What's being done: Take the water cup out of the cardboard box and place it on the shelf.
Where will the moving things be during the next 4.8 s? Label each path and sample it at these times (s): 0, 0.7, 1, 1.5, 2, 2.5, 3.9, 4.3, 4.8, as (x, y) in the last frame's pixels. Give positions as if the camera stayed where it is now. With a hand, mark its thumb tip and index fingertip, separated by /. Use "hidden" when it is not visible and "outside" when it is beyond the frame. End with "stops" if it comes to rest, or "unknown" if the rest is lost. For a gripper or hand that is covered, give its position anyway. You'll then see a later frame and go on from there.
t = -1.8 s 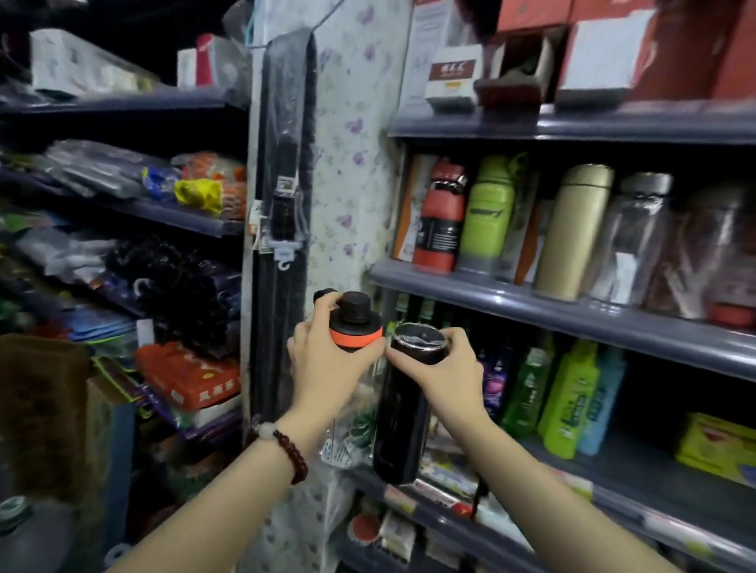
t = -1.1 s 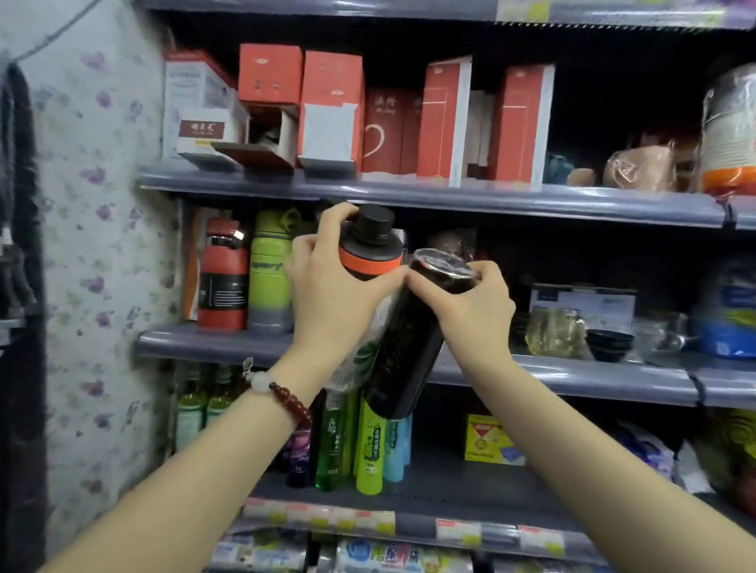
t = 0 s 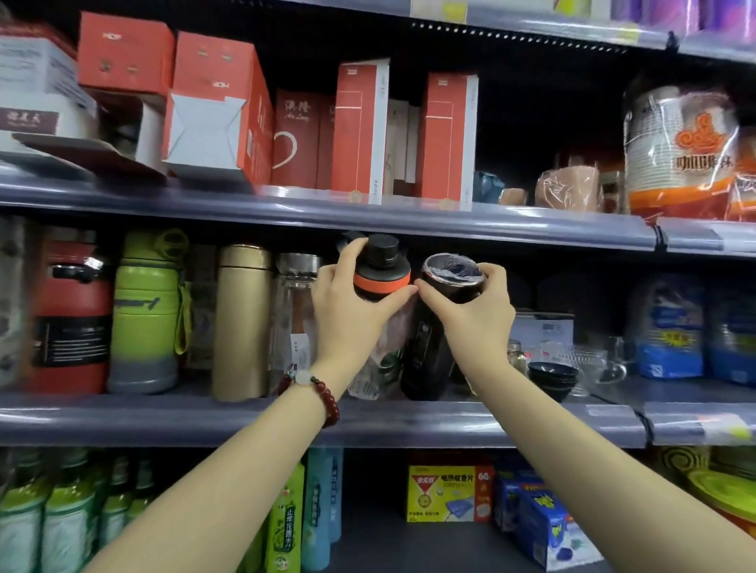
clear leaf-print bottle with orange-banded lid: (378, 325) (401, 327) (394, 326) (371, 328) (374, 325) (379, 326) stops
left hand: (414, 288)/(370, 238) (437, 297)/(410, 243) (425, 278)/(391, 262) (391, 310)/(345, 269) (405, 363)/(339, 299) (409, 365)/(339, 308) (390, 381)/(369, 343) (242, 317)/(241, 315) (258, 354)/(229, 316)
right hand: (422, 283)/(464, 267) (453, 274)/(485, 268) (440, 294)/(474, 266) (412, 321)/(442, 281) (404, 351)/(447, 326) (405, 353)/(440, 328) (416, 356)/(462, 321) (313, 344)/(339, 299) (264, 355)/(320, 327)

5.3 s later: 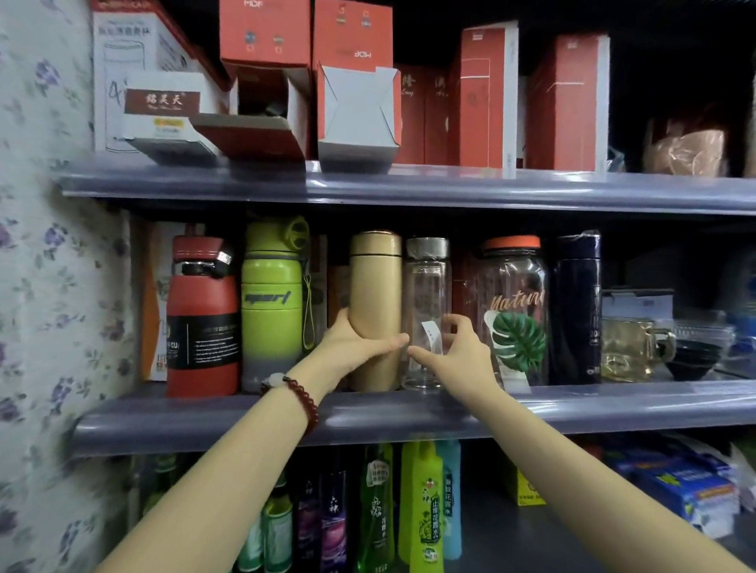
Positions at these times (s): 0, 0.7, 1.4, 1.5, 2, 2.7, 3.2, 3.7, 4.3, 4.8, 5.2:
gold thermos: (376, 310) (374, 313) (374, 311) (376, 311) (375, 312) (377, 311) (397, 315) stops
clear glass bottle with silver lid: (425, 313) (426, 313) (426, 314) (427, 313) (428, 314) (430, 315) (451, 318) stops
left hand: (408, 338)/(362, 310) (401, 349)/(359, 300) (382, 360)/(354, 312) (378, 358)/(357, 317) (385, 350)/(354, 319) (396, 343)/(358, 313) (407, 348)/(379, 317) (412, 344)/(389, 314) (181, 325)/(140, 305) (210, 354)/(204, 332) (215, 377)/(211, 334)
right hand: (409, 346)/(444, 314) (409, 347)/(443, 314) (410, 347)/(441, 311) (413, 347)/(442, 311) (411, 344)/(442, 313) (409, 353)/(442, 315) (431, 349)/(464, 314) (436, 353)/(474, 319) (241, 337)/(308, 311) (235, 349)/(295, 310) (235, 351)/(295, 312)

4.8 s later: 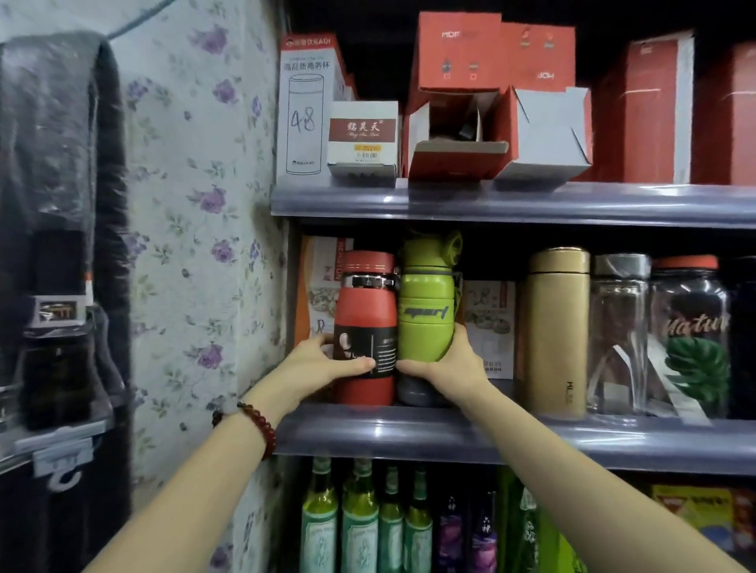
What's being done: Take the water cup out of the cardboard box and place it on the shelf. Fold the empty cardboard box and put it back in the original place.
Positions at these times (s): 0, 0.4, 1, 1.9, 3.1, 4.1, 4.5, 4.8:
red bottle with black label: (365, 327) (366, 328) (414, 328) (415, 333) (452, 368) hidden hidden hidden
lime green sport bottle: (428, 319) (428, 320) (478, 322) (477, 322) hidden hidden hidden hidden
left hand: (375, 364)/(360, 342) (382, 387)/(370, 345) (443, 385)/(397, 337) (440, 387)/(389, 329) unknown
right hand: (395, 361)/(439, 324) (396, 363)/(438, 326) (449, 369)/(484, 331) (452, 369)/(489, 346) outside unknown

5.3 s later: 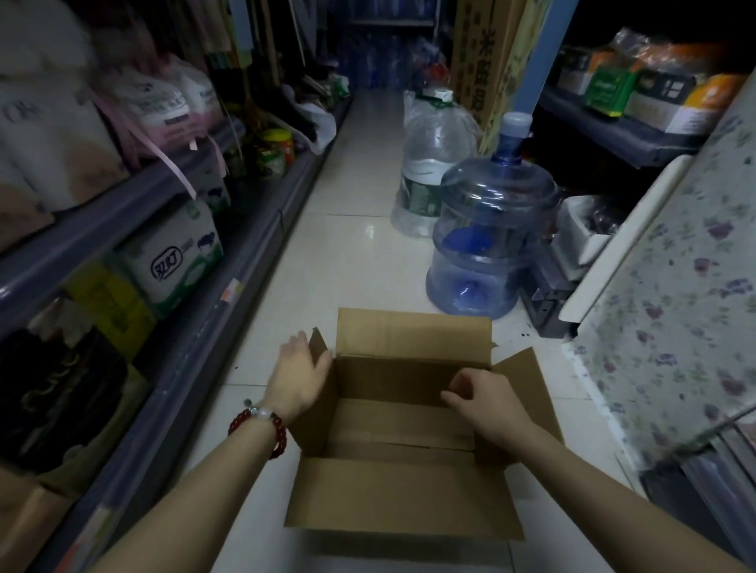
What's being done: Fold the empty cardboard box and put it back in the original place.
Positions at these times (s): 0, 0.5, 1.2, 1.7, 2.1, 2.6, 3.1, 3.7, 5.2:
brown cardboard box: (404, 423) (424, 424) (405, 425) (408, 420) (407, 419) (404, 431) (406, 440) (401, 446) (402, 422)
left hand: (329, 350)/(304, 326) (396, 381)/(373, 360) (363, 382)/(369, 359) (369, 386)/(372, 361) (376, 398)/(369, 360) (371, 372)/(360, 337) (368, 399)/(357, 379) (367, 410)/(355, 388) (363, 408)/(356, 378)
right hand: (440, 390)/(446, 389) (515, 367)/(536, 343) (448, 379)/(445, 364) (448, 378)/(462, 301) (442, 378)/(460, 308) (455, 401)/(464, 360) (469, 425)/(471, 402) (457, 537)/(461, 446) (439, 406)/(459, 370)

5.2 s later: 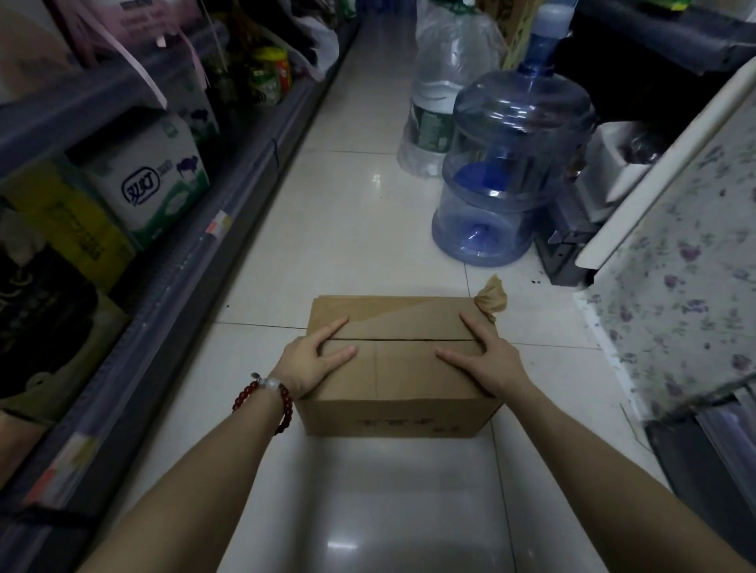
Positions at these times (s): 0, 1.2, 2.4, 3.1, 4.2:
brown cardboard box: (399, 364) hidden outside outside (347, 120)

